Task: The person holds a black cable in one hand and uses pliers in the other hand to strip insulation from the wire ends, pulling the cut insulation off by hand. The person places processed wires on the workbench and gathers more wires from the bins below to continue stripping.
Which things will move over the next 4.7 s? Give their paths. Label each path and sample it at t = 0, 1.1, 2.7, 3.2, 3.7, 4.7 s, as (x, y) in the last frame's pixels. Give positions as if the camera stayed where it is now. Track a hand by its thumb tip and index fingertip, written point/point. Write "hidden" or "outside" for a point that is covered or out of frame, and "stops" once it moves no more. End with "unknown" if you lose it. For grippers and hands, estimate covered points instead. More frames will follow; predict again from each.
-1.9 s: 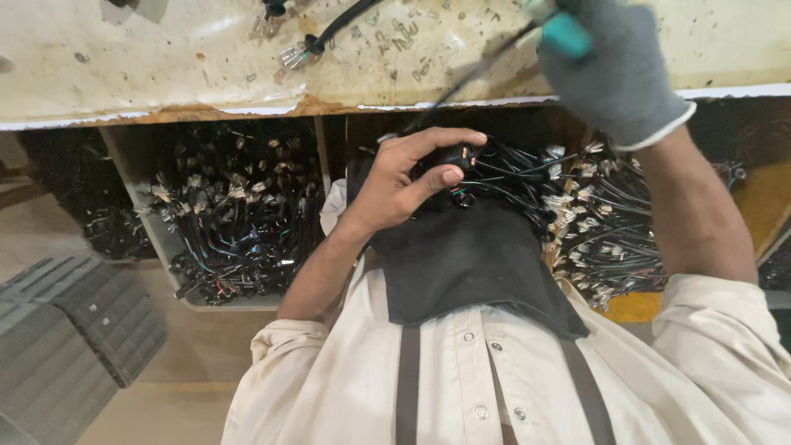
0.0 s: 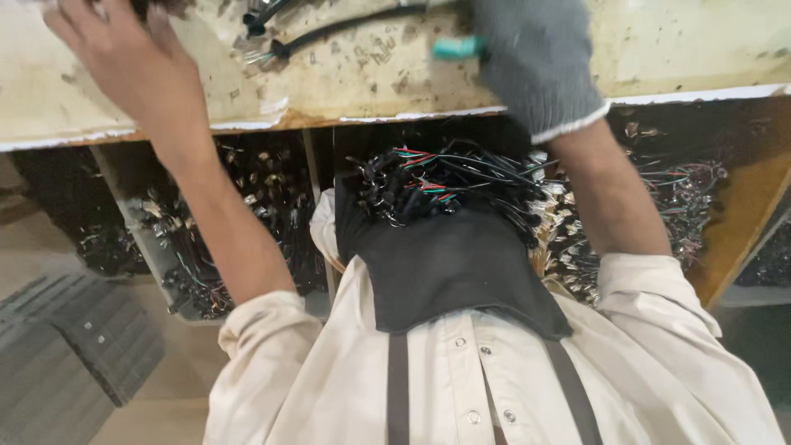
teal-handled pliers: (460, 44) (528, 137) hidden (433, 50) (694, 23) (641, 41)
black cable with colored wires: (358, 20) (378, 84) (528, 213) hidden hidden hidden
black cable with colored wires: hidden hidden hidden hidden (593, 25) (525, 13)
black cylindrical switch housing: (138, 7) (424, 161) hidden hidden hidden hidden
black cylindrical switch housing: hidden hidden hidden outside (46, 4) (427, 156)
left hand: (160, 20)/outside (432, 176)/(438, 140) (428, 199)/(457, 142) outside (57, 11)/(22, 4) (446, 173)/(446, 158)
right hand: (492, 36)/(482, 12) (528, 91)/(528, 85) unknown

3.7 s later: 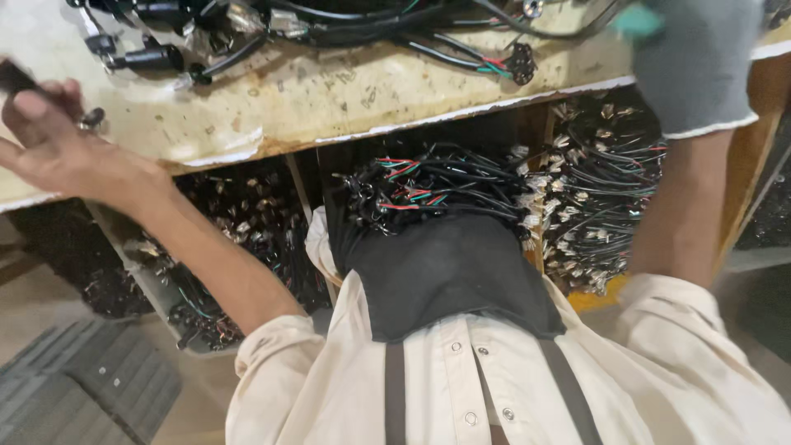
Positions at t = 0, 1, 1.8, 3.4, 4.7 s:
teal-handled pliers: (635, 21) (590, 42) (662, 185) (468, 100) (636, 124)
black cable with colored wires: (544, 32) (480, 28) (445, 98) hidden hidden
black cable with colored wires: hidden hidden (392, 52) (374, 69) (361, 118)
black cylindrical switch housing: (31, 89) (405, 180) (423, 187) hidden hidden
left hand: (41, 95)/(9, 92) (424, 194)/(423, 178) (443, 198)/(437, 162) (182, 74)/(154, 88) (455, 214)/(447, 164)
right hand: (634, 28)/(620, 22) (581, 47)/(582, 31) (470, 189)/(480, 163) (486, 91)/(497, 70) (452, 162)/(455, 137)

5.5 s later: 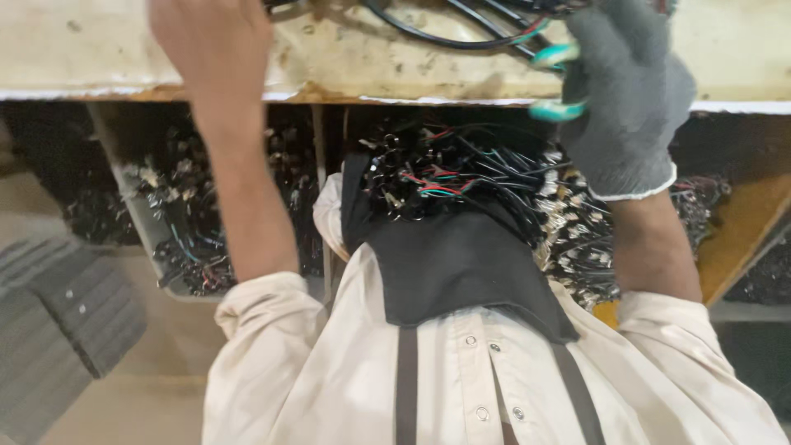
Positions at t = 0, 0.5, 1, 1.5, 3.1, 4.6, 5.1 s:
teal-handled pliers: (556, 84) (492, 135) (502, 116) (462, 222) (493, 93) (646, 58) (491, 118)
black cable with colored wires: (445, 42) (410, 61) (432, 38) (401, 140) hidden hidden hidden
black cylindrical switch housing: hidden (188, 54) (436, 152) (435, 169) hidden hidden hidden
right hand: (588, 69)/(580, 36) (518, 96)/(521, 75) (520, 112)/(525, 92) (477, 194)/(473, 170) (504, 98)/(523, 94) (559, 51)/(589, 25) (501, 100)/(501, 53)

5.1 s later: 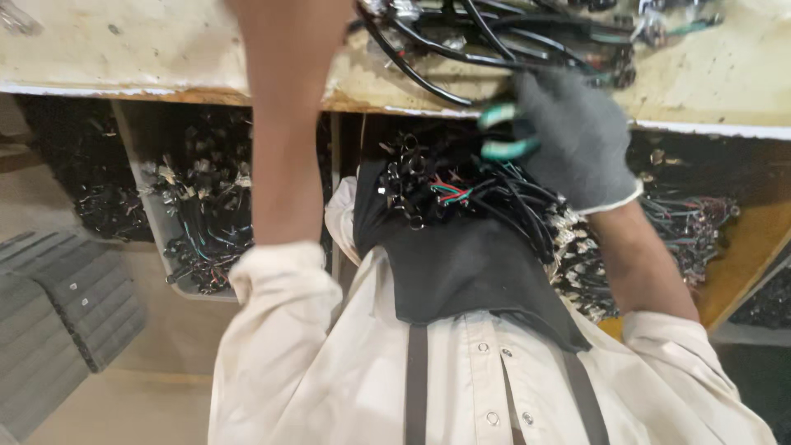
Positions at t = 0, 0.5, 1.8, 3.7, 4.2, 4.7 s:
teal-handled pliers: (504, 131) (519, 109) (778, 88) (530, 112) (510, 107) (565, 89)
black cable with colored wires: (408, 69) (445, 70) (514, 174) hidden hidden hidden
black cable with colored wires: hidden hidden hidden (473, 27) (507, 20) (517, 8)
black cylindrical switch housing: hidden (335, 18) (422, 178) hidden hidden hidden
right hand: (514, 115)/(516, 70) (518, 117)/(530, 88) (701, 72)/(751, 35) (548, 110)/(544, 88) (520, 117)/(535, 94) (563, 89)/(570, 74)

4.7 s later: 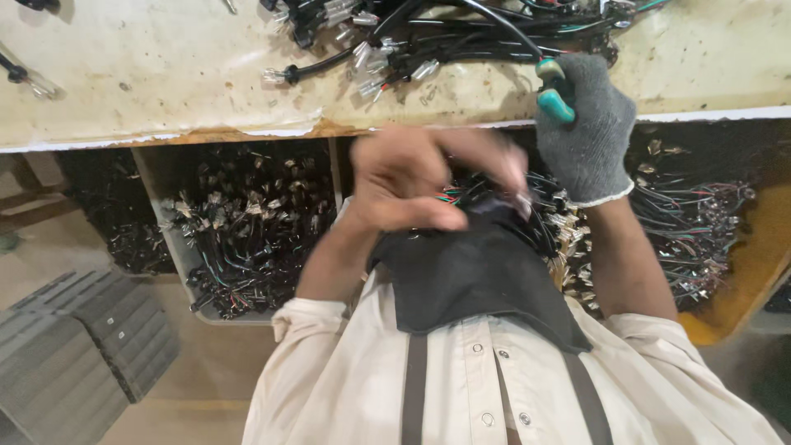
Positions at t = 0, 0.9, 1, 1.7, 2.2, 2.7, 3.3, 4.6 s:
teal-handled pliers: (552, 90) hidden hidden (612, 97) (610, 74) (622, 71) (639, 78) (702, 205)
black cable with colored wires: (494, 19) hidden hidden hidden (549, 59) (550, 55) (555, 48) (443, 121)
black cylindrical switch housing: hidden hidden hidden hidden hidden (457, 132) (490, 211) (466, 211)
left hand: (438, 253)/(437, 211) (517, 236)/(528, 229) (510, 231)/(512, 223) (541, 247)/(560, 241) (529, 279)/(565, 261) (465, 143)/(452, 107) (502, 234)/(518, 192) (466, 205)/(476, 184)

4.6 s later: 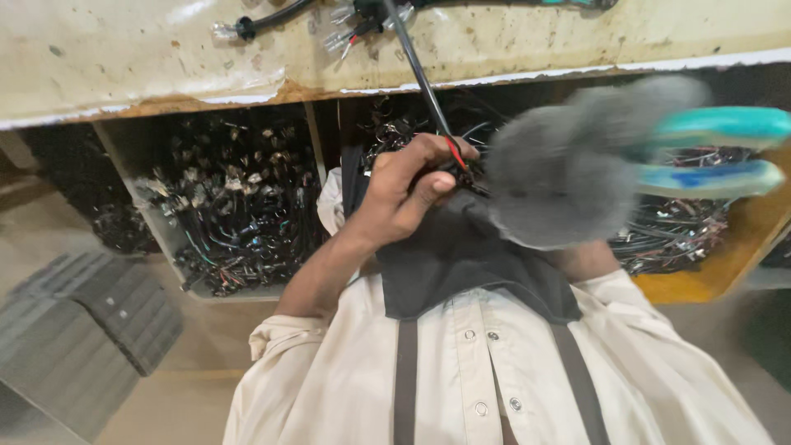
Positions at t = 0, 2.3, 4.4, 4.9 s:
teal-handled pliers: (704, 153) (503, 58) hidden (490, 70)
black cable with colored wires: hidden outside (482, 170) hidden
black cylindrical switch housing: hidden outside hidden (391, 171)
left hand: (447, 166)/(458, 143) outside (412, 183)/(436, 118) unknown
right hand: (518, 139)/(519, 133) (505, 56)/(526, 16) unknown

